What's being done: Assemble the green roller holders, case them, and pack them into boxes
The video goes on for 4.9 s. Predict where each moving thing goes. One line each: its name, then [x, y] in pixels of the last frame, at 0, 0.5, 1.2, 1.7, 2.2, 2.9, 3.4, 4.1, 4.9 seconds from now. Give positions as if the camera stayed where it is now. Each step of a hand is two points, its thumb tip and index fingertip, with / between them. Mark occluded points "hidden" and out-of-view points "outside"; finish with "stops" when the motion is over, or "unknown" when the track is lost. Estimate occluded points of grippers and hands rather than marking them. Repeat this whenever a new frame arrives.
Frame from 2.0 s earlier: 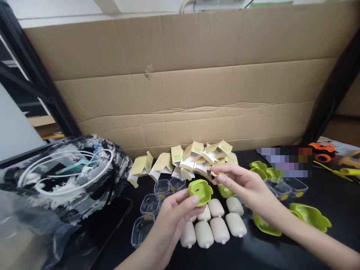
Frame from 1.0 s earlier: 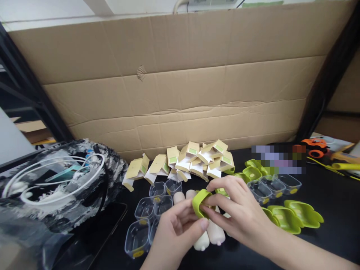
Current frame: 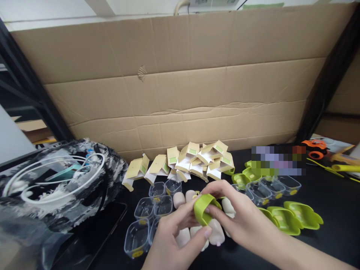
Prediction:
small green roller cap: [206, 208] [211, 195] [205, 192] [202, 190] stops
small green roller cap: hidden hidden hidden hidden [237, 167] [186, 191] [181, 183] [185, 183] [191, 188]
left hand: [212, 226]/[210, 198] [206, 223]/[194, 187] [185, 199]/[182, 183] [183, 198]/[183, 184] [182, 199]/[183, 186] [174, 189]/[180, 175] [168, 179]/[172, 172] [177, 186]/[179, 174] [185, 192]/[187, 180]
right hand: [210, 203]/[205, 198] [215, 189]/[212, 187] [209, 185]/[205, 185] [237, 155]/[238, 153] [235, 155]/[236, 149] [199, 181]/[201, 188] [206, 181]/[194, 187] [193, 194]/[197, 189] [199, 182]/[200, 182]

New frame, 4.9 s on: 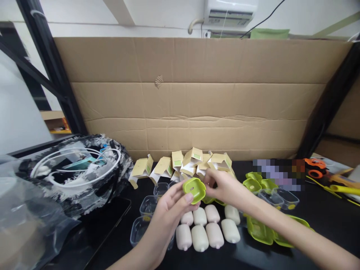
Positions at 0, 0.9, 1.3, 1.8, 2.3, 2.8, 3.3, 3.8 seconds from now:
small green roller cap: [194, 191] [205, 206] [207, 208] [208, 213] [209, 212] [211, 210] [212, 216] [214, 217]
left hand: [193, 191]/[194, 181] [212, 219]/[211, 211] [213, 220]/[213, 207] [217, 225]/[216, 212] [216, 226]/[216, 212] [215, 222]/[213, 203] [220, 230]/[216, 208] [221, 233]/[220, 209]
right hand: [203, 186]/[204, 186] [231, 232]/[205, 215] [227, 229]/[208, 216] [229, 225]/[209, 218] [233, 230]/[210, 222] [222, 215]/[217, 202] [215, 217]/[212, 206] [216, 211]/[213, 208]

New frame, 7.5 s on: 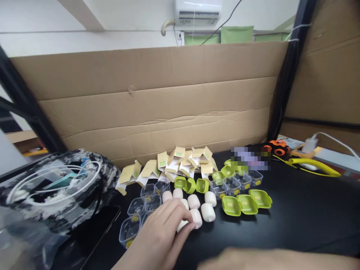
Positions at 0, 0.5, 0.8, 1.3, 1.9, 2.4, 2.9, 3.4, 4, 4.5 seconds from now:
long green roller holder: [231, 205] [231, 205] [231, 205] [233, 204] [220, 220] [178, 202] [185, 203] [182, 220] [191, 229] [191, 233]
white roller: [208, 212] [208, 212] [209, 212] [227, 167] [219, 174] [210, 187] [196, 199] [196, 220] [198, 224] [200, 232]
right hand: outside [211, 225]/[208, 211] [215, 219]/[208, 207] [228, 168]/[223, 160] [220, 177]/[215, 168] [214, 192]/[206, 180] [203, 213]/[193, 194] [204, 223]/[190, 215] [198, 238]/[190, 223] [198, 234]/[192, 235]

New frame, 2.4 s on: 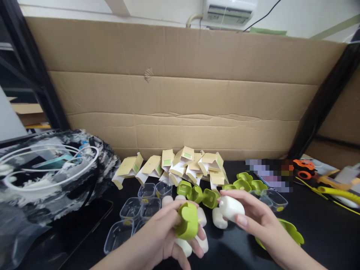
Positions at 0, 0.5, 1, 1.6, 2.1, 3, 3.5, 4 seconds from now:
long green roller holder: [187, 221] [199, 228] [194, 254] [200, 265] outside outside outside outside
white roller: [231, 208] [216, 226] [211, 257] [213, 262] outside outside outside outside
left hand: [191, 211]/[200, 215] [201, 228]/[212, 214] [193, 247]/[211, 238] [201, 261]/[217, 245] [215, 240]/[226, 239] outside/[196, 264] outside/[201, 260] [197, 267]/[210, 256]
right hand: [234, 216]/[224, 196] [220, 246]/[213, 218] [219, 260]/[202, 245] outside/[201, 256] outside outside outside outside/[196, 250]

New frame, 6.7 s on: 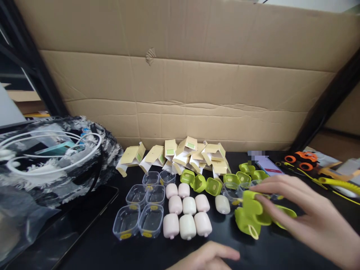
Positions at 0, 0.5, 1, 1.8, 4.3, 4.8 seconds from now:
long green roller holder: [256, 207] [236, 229] [213, 255] [198, 241] [222, 215] [224, 212]
white roller: [222, 204] [222, 204] [222, 204] [215, 243] [230, 224] [226, 224]
right hand: [265, 198]/[259, 192] [223, 215]/[220, 216] [223, 208]/[223, 199] [225, 253]/[204, 235] [229, 224]/[223, 222] [225, 208]/[222, 203]

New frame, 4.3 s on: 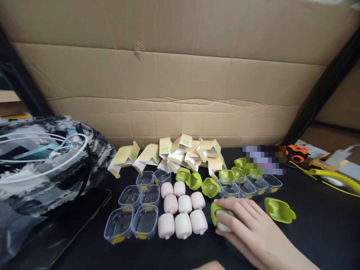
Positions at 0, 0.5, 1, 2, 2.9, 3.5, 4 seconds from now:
small green roller cap: [210, 187] [210, 187] [212, 178] [176, 208] [191, 236] [196, 255] [199, 263]
pale pink roller: [199, 222] [199, 222] [199, 222] [201, 226] [206, 237] [211, 256] [216, 263]
right hand: [224, 222]/[218, 220] [220, 205]/[218, 201] [221, 170]/[226, 180] [204, 226]/[202, 223] [206, 250]/[190, 228] [204, 260]/[191, 246] outside/[198, 264]

